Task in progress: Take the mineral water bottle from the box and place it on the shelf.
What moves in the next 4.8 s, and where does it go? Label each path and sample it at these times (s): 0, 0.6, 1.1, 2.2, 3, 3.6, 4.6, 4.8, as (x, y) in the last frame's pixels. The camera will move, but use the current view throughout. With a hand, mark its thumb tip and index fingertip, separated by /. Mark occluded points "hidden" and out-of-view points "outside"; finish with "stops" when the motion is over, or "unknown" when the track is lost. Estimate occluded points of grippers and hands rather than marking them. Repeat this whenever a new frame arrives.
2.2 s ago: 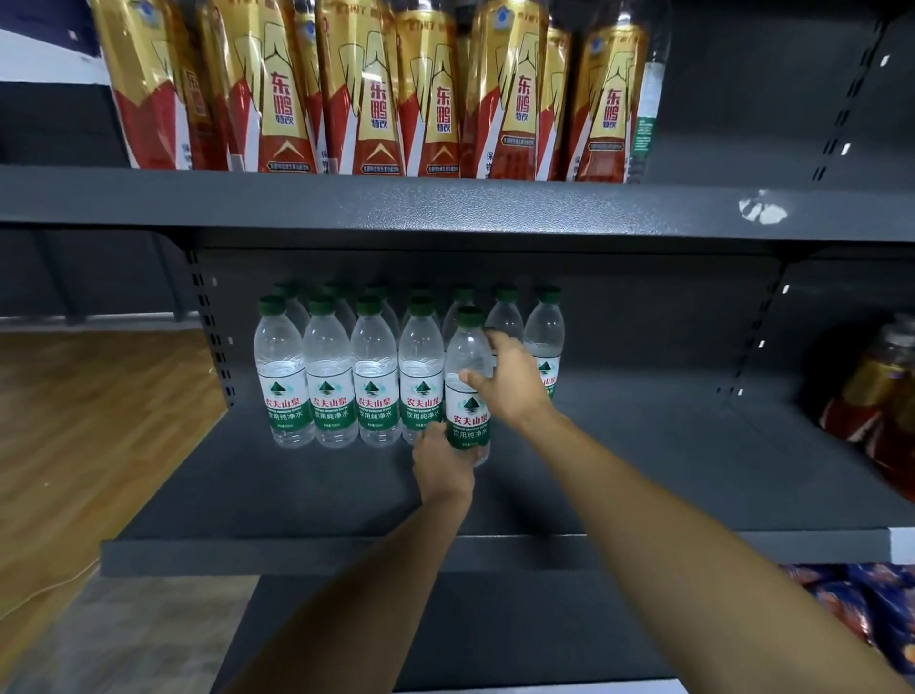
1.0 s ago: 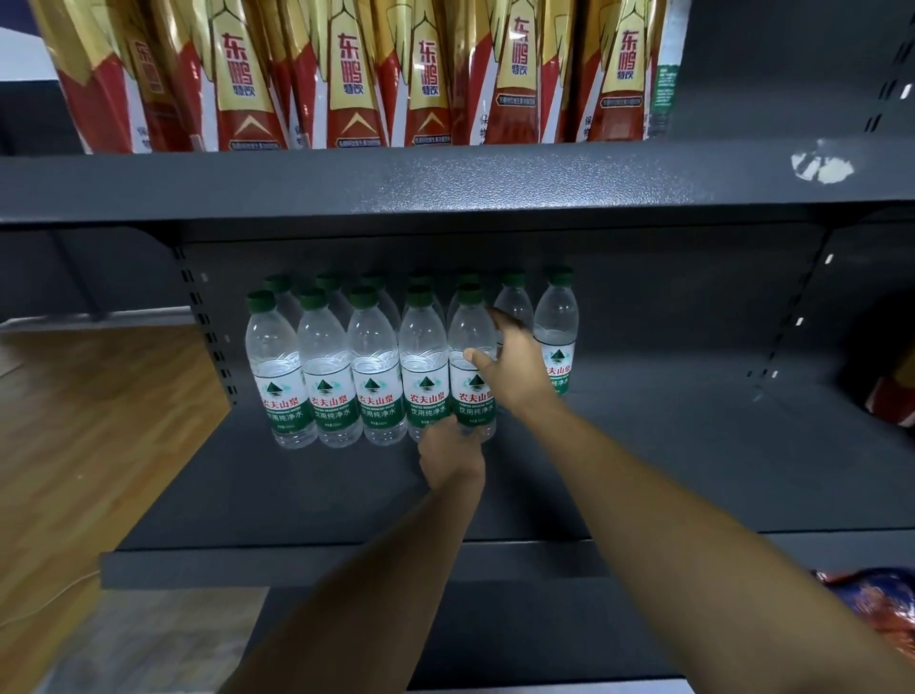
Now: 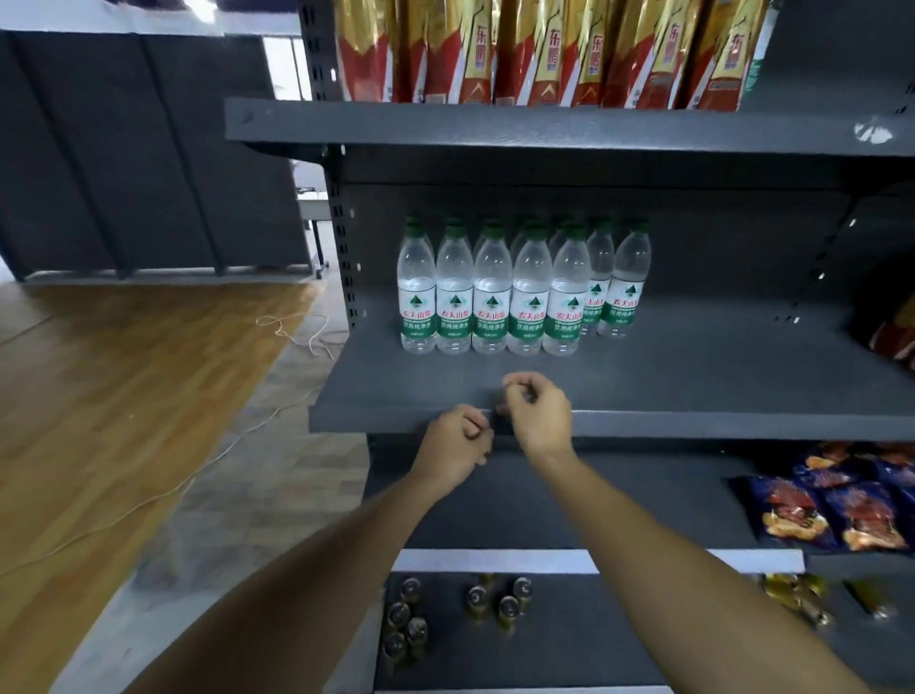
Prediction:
green-capped water bottle: hidden outside outside outside outside outside (407, 675) (405, 619)
left hand: (486, 434)/(482, 433) (414, 628)/(403, 617) outside outside outside outside outside (416, 693)/(395, 648)
right hand: (512, 388)/(503, 387) (443, 606)/(459, 601) outside outside outside outside (394, 652)/(437, 655) (391, 596)/(435, 596)

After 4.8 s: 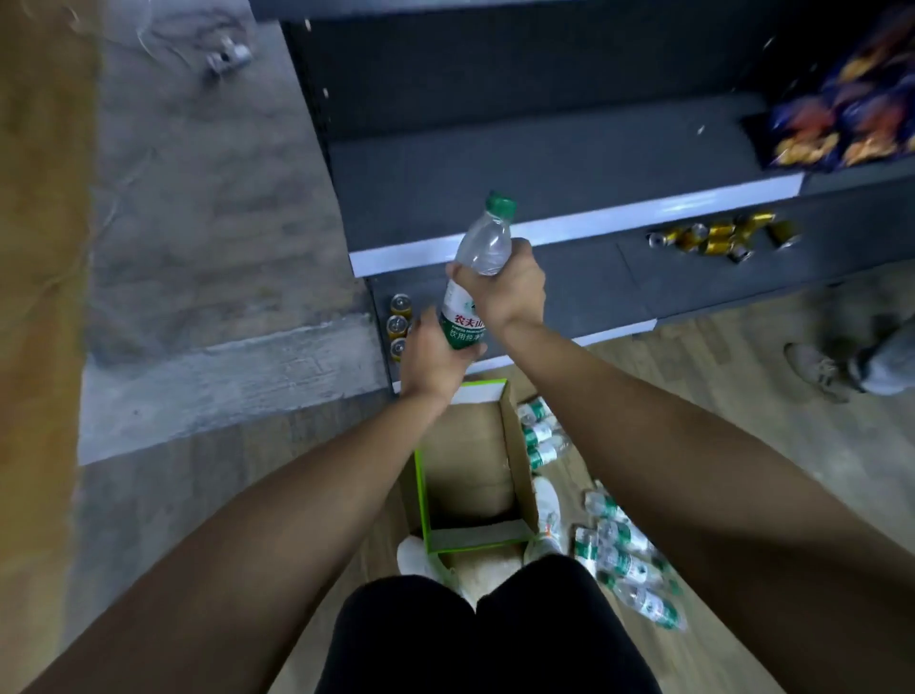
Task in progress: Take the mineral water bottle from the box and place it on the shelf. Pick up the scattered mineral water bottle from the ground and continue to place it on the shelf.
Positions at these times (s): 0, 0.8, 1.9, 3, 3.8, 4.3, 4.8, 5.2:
green-capped water bottle: (475, 279) outside outside outside outside outside outside outside
left hand: (492, 345)/(453, 318) outside outside outside outside outside (746, 6)/outside (692, 432)/(696, 383)
right hand: (449, 262)/(495, 257) outside outside outside outside outside outside (799, 439)/(800, 395)

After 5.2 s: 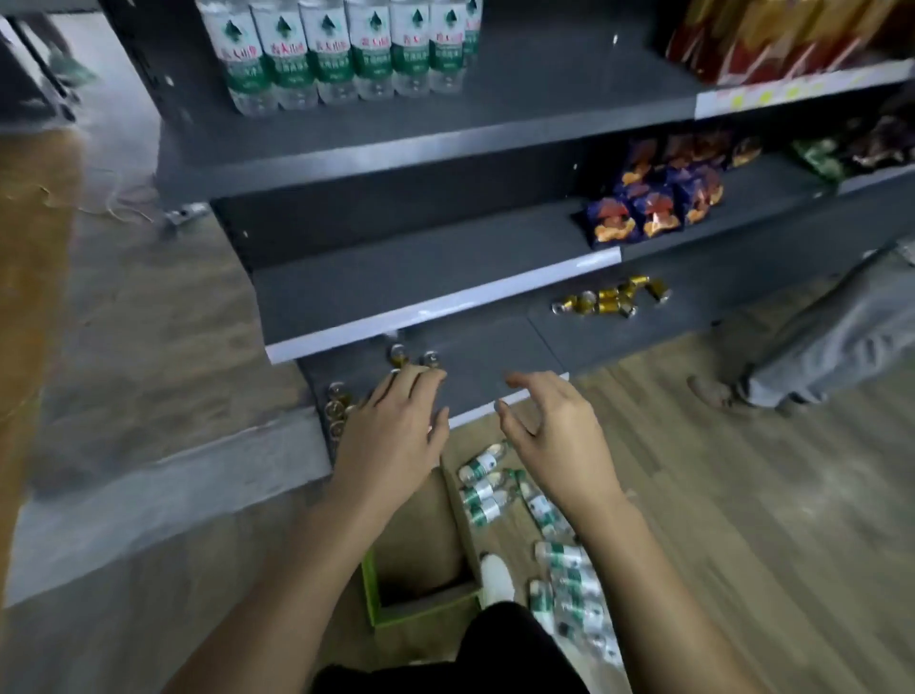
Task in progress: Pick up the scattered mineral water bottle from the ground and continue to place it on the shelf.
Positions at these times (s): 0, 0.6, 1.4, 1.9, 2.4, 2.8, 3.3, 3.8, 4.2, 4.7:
green-capped water bottle: (542, 607) (542, 607) (542, 607) (542, 607) (542, 607) (543, 615) (540, 621) (552, 624) (577, 613) (625, 547)
left hand: (443, 411)/(441, 380) (696, 596)/(688, 557) (683, 660)/(666, 620) (585, 625)/(575, 601) (536, 627)/(530, 602) (522, 633)/(519, 608) (517, 634)/(517, 609) (529, 627)/(539, 588) (559, 635)/(553, 593) (598, 585)/(588, 548)
right hand: (502, 403)/(506, 378) (757, 621)/(764, 572) (721, 680)/(724, 636) (612, 640)/(633, 626) (560, 637)/(581, 630) (531, 633)/(553, 631) (538, 645)/(547, 634) (562, 649)/(559, 616) (592, 623)/(575, 595) (640, 556)/(671, 542)

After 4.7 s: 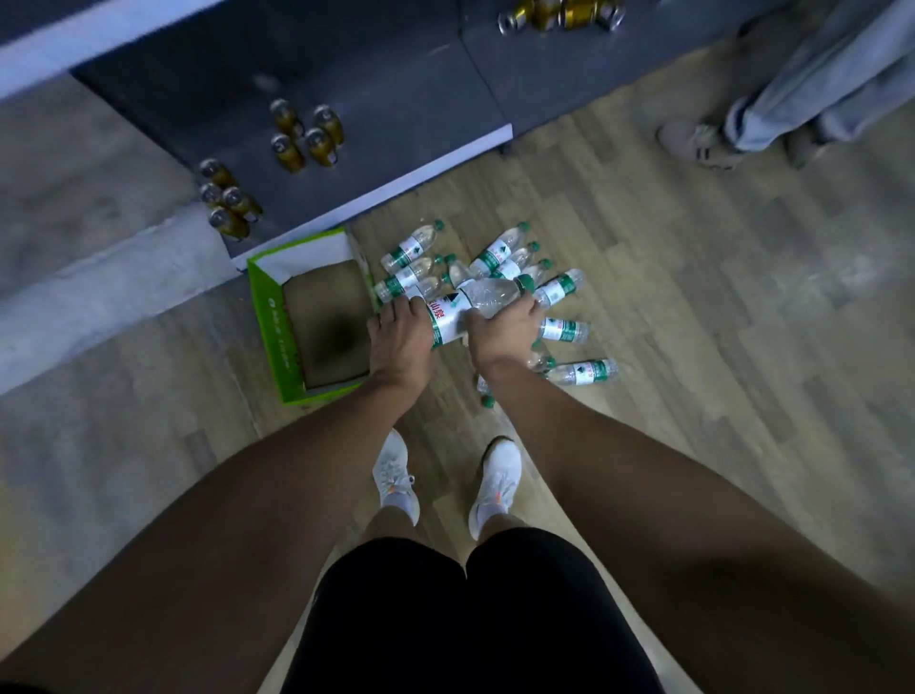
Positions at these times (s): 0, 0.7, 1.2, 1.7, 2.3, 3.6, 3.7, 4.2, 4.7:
green-capped water bottle: (462, 308) (375, 88) outside hidden hidden outside outside outside outside
left hand: (423, 350)/(414, 311) (386, 190)/(339, 142) outside outside outside outside outside outside outside
right hand: (467, 315)/(521, 300) (339, 29)/(419, 22) outside unknown

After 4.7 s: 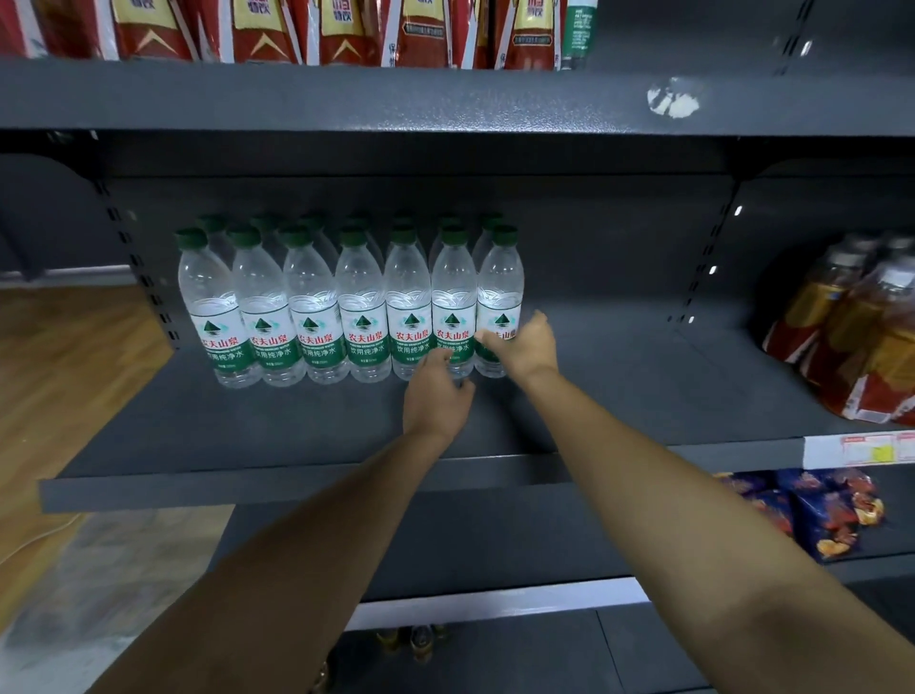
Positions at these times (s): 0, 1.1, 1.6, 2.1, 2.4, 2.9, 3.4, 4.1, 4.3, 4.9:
left hand: (464, 381)/(452, 354) outside/(425, 664) outside outside outside outside outside outside outside outside
right hand: (476, 335)/(517, 325) outside/(549, 672) outside outside outside outside outside outside outside outside

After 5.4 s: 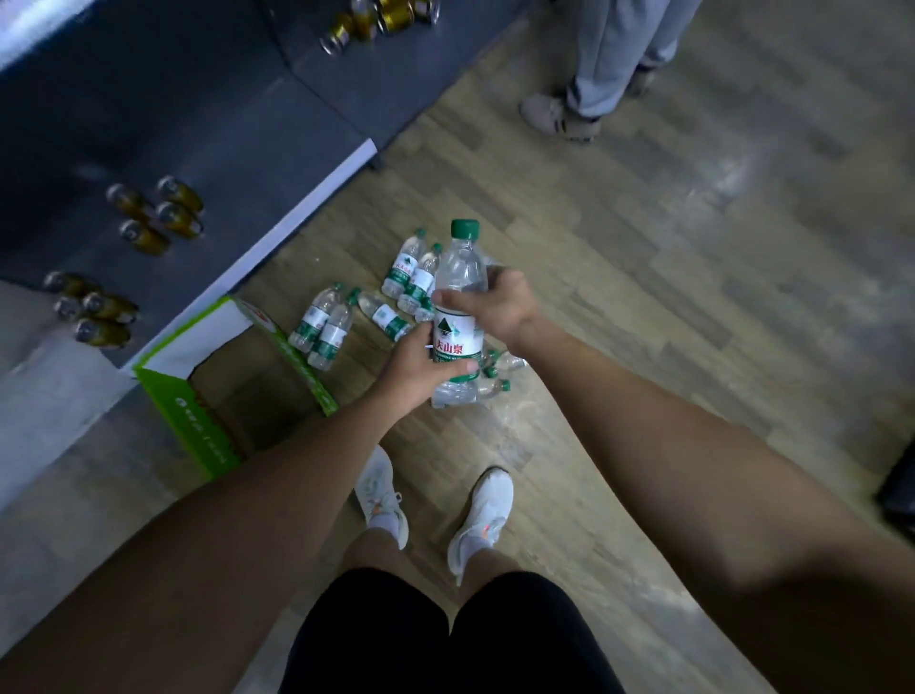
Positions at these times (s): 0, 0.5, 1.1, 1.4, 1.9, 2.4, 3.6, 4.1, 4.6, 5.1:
green-capped water bottle: (459, 315) (292, 236) outside hidden hidden hidden hidden hidden hidden hidden
left hand: (478, 372)/(457, 340) (380, 302)/(306, 290) outside outside unknown
right hand: (430, 299)/(456, 293) (229, 208)/(274, 168) outside unknown

